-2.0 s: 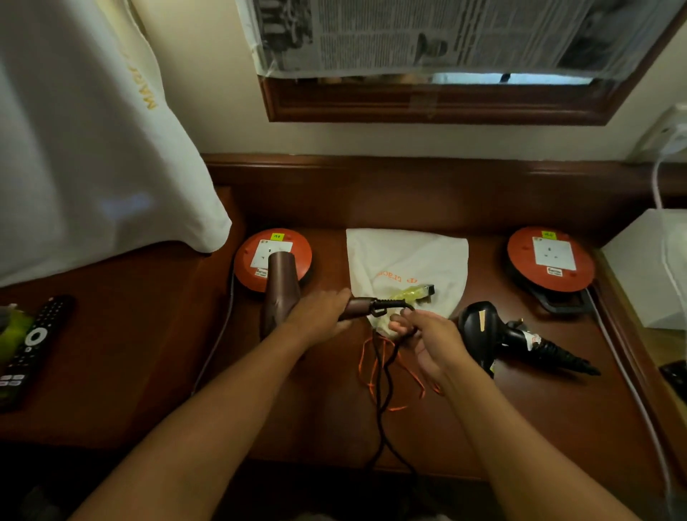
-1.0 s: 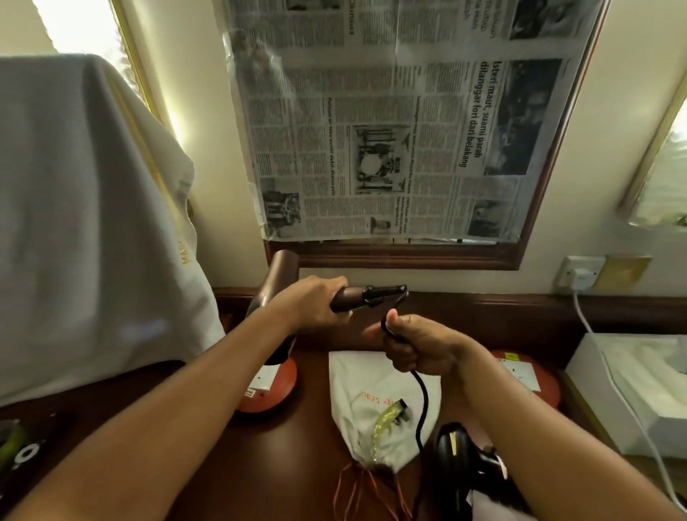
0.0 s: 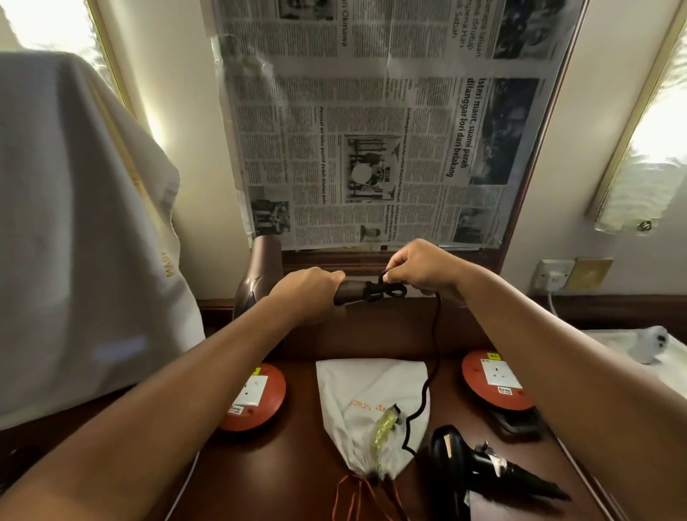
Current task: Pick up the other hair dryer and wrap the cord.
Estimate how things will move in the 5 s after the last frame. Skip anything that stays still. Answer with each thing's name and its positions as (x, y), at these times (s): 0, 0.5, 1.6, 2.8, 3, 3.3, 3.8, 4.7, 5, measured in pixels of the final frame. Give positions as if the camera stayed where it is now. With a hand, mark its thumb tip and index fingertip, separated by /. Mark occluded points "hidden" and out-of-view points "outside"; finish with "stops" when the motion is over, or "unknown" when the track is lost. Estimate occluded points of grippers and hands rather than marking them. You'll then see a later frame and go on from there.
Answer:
brown hair dryer with cord: (258, 290) (252, 274) (259, 256) (270, 266) (271, 262) (271, 257) (269, 271) (271, 252) (270, 252)
left hand: (343, 304)/(339, 290) (340, 292)/(332, 274) (344, 293)/(343, 274) (358, 302)/(355, 286) (360, 305)/(358, 287) (360, 302)/(360, 283) (360, 295)/(353, 278) (358, 291)/(358, 273) (359, 296)/(361, 276)
right hand: (386, 277)/(386, 285) (385, 295)/(379, 294) (399, 259)/(405, 272) (399, 315)/(385, 313) (400, 299)/(399, 319) (407, 270)/(410, 279) (411, 256)/(416, 268) (405, 297)/(394, 315) (426, 285)/(414, 294)

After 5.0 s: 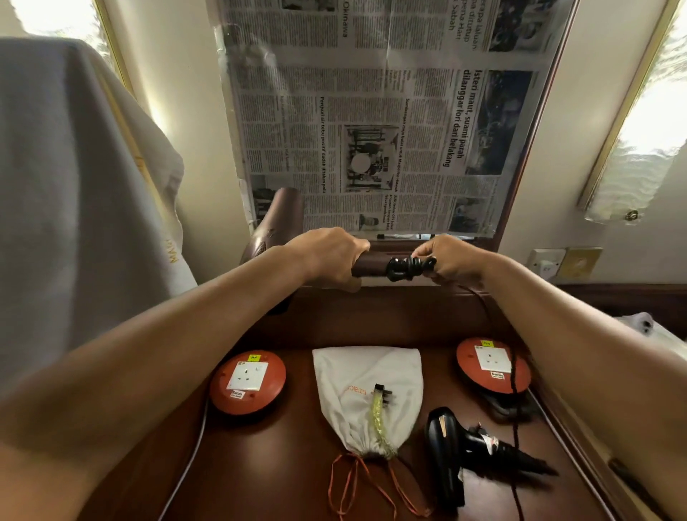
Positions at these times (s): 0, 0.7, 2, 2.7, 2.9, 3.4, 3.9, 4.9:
left hand: (359, 280)/(361, 261) (365, 269)/(360, 251) (363, 283)/(362, 263) (376, 273)/(372, 256) (379, 271)/(375, 256) (359, 282)/(364, 264) (368, 275)/(370, 254) (379, 271)/(372, 257)
right hand: (422, 271)/(411, 279) (409, 254)/(395, 254) (393, 242)/(414, 245) (402, 278)/(392, 295) (398, 274)/(389, 311) (409, 278)/(410, 285) (396, 244)/(413, 244) (395, 303)/(383, 321)

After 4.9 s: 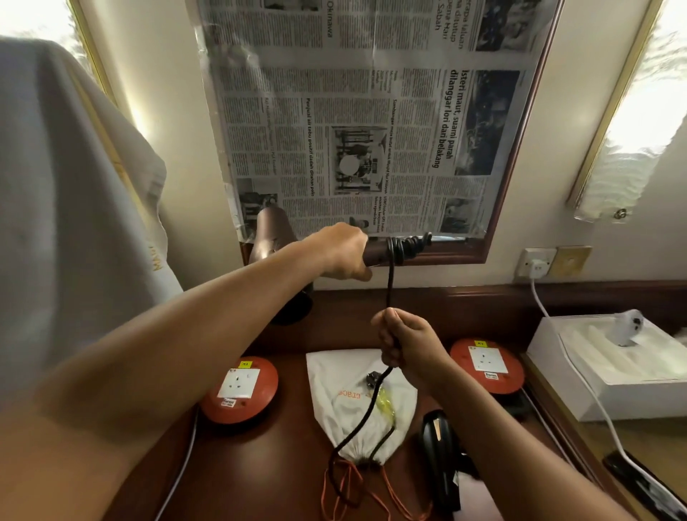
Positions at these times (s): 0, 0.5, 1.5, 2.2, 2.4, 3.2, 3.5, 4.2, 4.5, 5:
brown hair dryer with cord: (273, 243) (279, 235) (273, 250) (274, 237) (277, 238) (288, 271) (287, 257) (310, 267) (302, 278) (300, 304)
left hand: (369, 275)/(362, 261) (366, 284)/(368, 267) (360, 279)/(355, 265) (365, 284)/(366, 265) (367, 286)/(368, 264) (377, 288)/(365, 273) (372, 278)/(367, 262) (289, 227)/(288, 246) (296, 254)/(303, 270) (294, 281)/(294, 297)
right hand: (385, 308)/(373, 326) (390, 280)/(387, 299) (382, 288)/(369, 295) (391, 282)/(394, 294) (389, 255)/(406, 261) (395, 267)/(387, 275) (398, 243)/(392, 259) (412, 240)/(410, 250) (403, 255)/(397, 263) (386, 306)/(378, 333)

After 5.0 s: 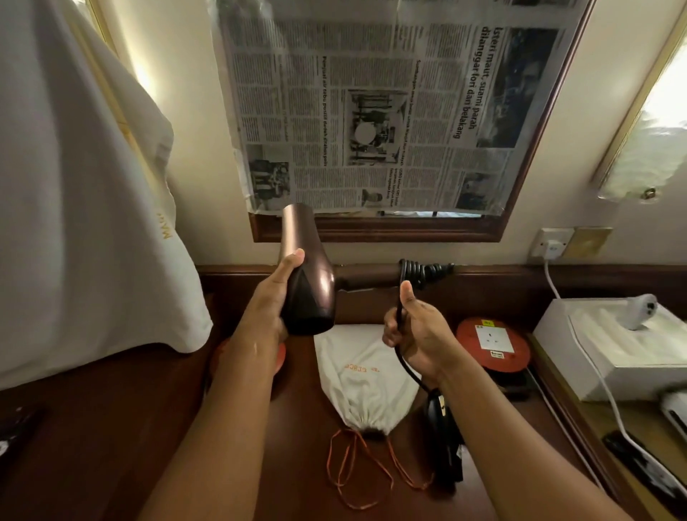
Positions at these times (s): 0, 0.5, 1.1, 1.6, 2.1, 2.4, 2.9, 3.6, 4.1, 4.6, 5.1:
brown hair dryer with cord: (313, 277) (299, 284) (306, 276) (300, 242) (296, 246) (296, 246) (297, 257) (307, 235) (305, 243) (312, 255) (327, 245)
left hand: (308, 254)/(307, 271) (291, 265)/(296, 275) (298, 256)/(298, 263) (294, 218)/(287, 225) (285, 224)/(289, 234) (277, 227)/(290, 232) (286, 230)/(294, 242) (295, 210)/(289, 226) (293, 218)/(299, 231) (299, 229)/(311, 239) (324, 217)/(309, 226)
right hand: (401, 282)/(392, 309) (386, 320)/(381, 352) (399, 257)/(399, 259) (402, 240)/(403, 244) (391, 286)/(367, 304) (389, 272)/(376, 301) (397, 247)/(425, 249) (402, 239)/(397, 247) (387, 285)/(371, 295) (426, 269)/(420, 273) (411, 230)/(423, 238)

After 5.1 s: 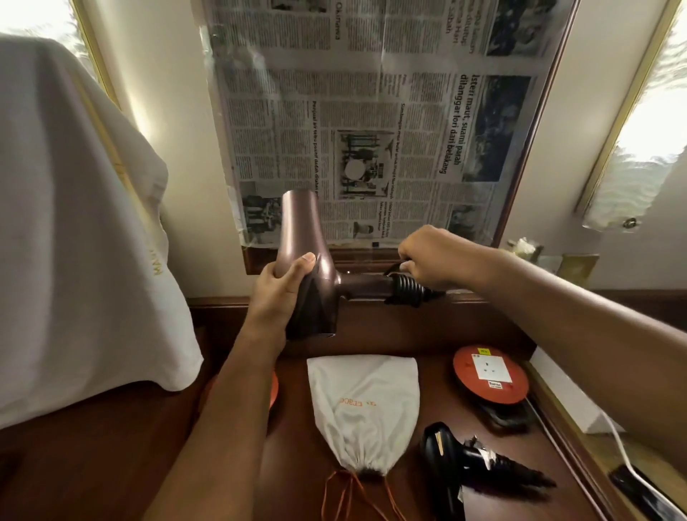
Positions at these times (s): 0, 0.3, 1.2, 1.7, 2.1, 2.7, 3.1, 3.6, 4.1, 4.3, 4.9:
brown hair dryer with cord: (316, 280) (311, 278) (284, 280) (273, 287) (311, 309) (291, 420) (264, 496) (259, 510) (259, 505) (260, 505) (241, 503)
left hand: (312, 254)/(298, 261) (306, 255)/(291, 264) (265, 260)/(278, 268) (259, 268)/(278, 280) (312, 289)/(301, 290) (293, 403)/(284, 400) (262, 471)/(260, 489) (247, 485)/(236, 493) (246, 480)/(238, 486) (246, 477)/(227, 472) (287, 436)/(274, 420)
right hand: (399, 263)/(411, 271) (398, 263)/(397, 271) (359, 338)/(350, 340) (392, 318)/(390, 320) (382, 296)/(408, 289) (361, 370)/(364, 386) (313, 434)/(324, 420) (274, 456)/(291, 450) (290, 450)/(299, 451) (292, 449)/(301, 455) (311, 436)/(315, 440)

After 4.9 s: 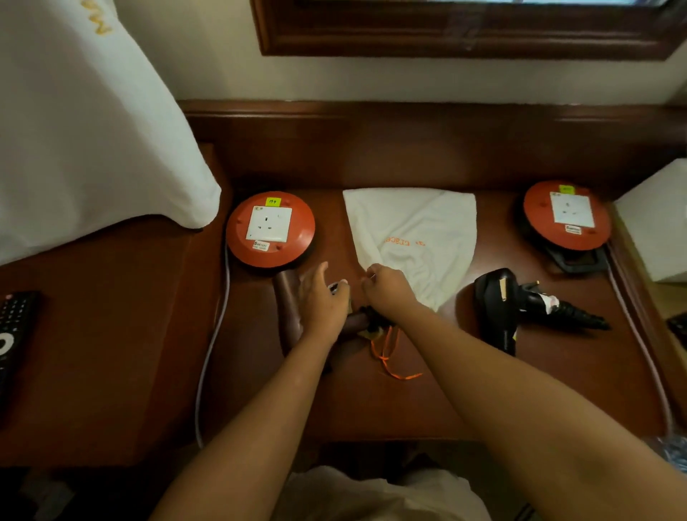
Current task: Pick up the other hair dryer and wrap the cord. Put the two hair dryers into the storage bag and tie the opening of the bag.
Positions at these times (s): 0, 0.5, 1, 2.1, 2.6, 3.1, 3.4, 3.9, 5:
black hair dryer: (512, 303) (512, 303) (516, 301) (511, 295) (513, 292) (528, 274) (535, 269) (520, 280) (521, 276)
left hand: (342, 278)/(325, 259) (469, 268)/(453, 254) (517, 291)/(487, 288) (511, 283)/(488, 271) (507, 281)/(485, 268) (505, 262)/(495, 246) (433, 294)/(422, 277) (426, 285)/(422, 278) (432, 292)/(419, 277)
right hand: (368, 278)/(370, 280) (509, 268)/(502, 262) (551, 321)/(553, 292) (539, 324)/(539, 317) (542, 319)/(536, 302) (550, 318)/(546, 291) (534, 314)/(548, 286) (515, 326)/(529, 302) (521, 302)/(536, 319)

